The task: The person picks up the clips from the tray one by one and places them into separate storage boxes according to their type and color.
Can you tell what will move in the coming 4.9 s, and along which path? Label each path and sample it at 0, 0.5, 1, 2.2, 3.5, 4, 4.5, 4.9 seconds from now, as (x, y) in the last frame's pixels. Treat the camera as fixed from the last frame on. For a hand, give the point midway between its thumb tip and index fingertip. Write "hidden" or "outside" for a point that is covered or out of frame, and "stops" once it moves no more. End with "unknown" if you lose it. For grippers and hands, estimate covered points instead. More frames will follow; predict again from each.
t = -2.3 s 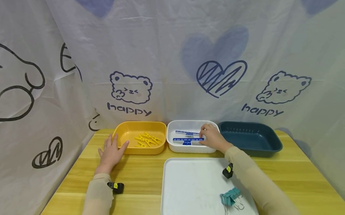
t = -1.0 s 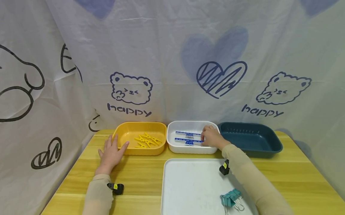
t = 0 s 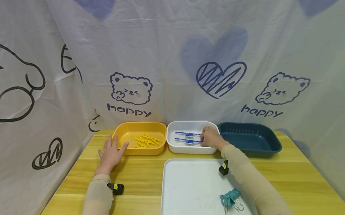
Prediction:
right hand: (199, 142) (198, 142) (197, 137) (205, 139) (221, 156) (228, 165) (232, 179) (231, 187)

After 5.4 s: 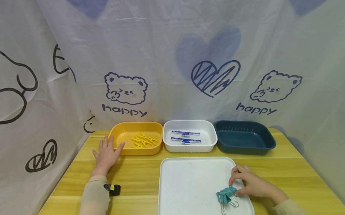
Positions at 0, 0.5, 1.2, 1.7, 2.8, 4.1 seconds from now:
teal binder clip: (230, 191) (230, 189) (234, 179) (241, 168) (254, 150) (252, 133)
right hand: (227, 185) (229, 184) (233, 175) (241, 168) (253, 152) (251, 136)

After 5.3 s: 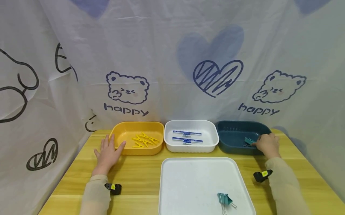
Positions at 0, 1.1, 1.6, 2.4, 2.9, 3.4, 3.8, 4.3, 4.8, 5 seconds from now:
right hand: (250, 144) (249, 141) (245, 138) (249, 132) (253, 137) (253, 143) (247, 148) (229, 163) (221, 183) (220, 190)

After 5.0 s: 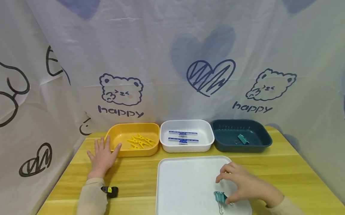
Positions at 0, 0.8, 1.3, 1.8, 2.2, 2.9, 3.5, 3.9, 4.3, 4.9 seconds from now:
teal binder clip: (220, 197) (220, 195) (219, 192) (220, 182) (222, 174) (226, 159) (226, 147) (227, 139) (227, 135) (227, 133)
right hand: (216, 188) (217, 191) (215, 187) (215, 178) (218, 170) (225, 157) (225, 145) (227, 138) (227, 133) (226, 130)

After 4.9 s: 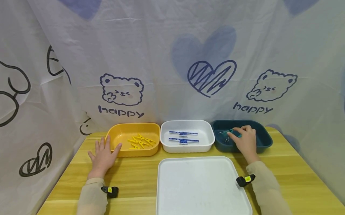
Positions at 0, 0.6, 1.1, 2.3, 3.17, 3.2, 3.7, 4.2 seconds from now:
right hand: (227, 130) (223, 130) (223, 129) (223, 133) (223, 136) stops

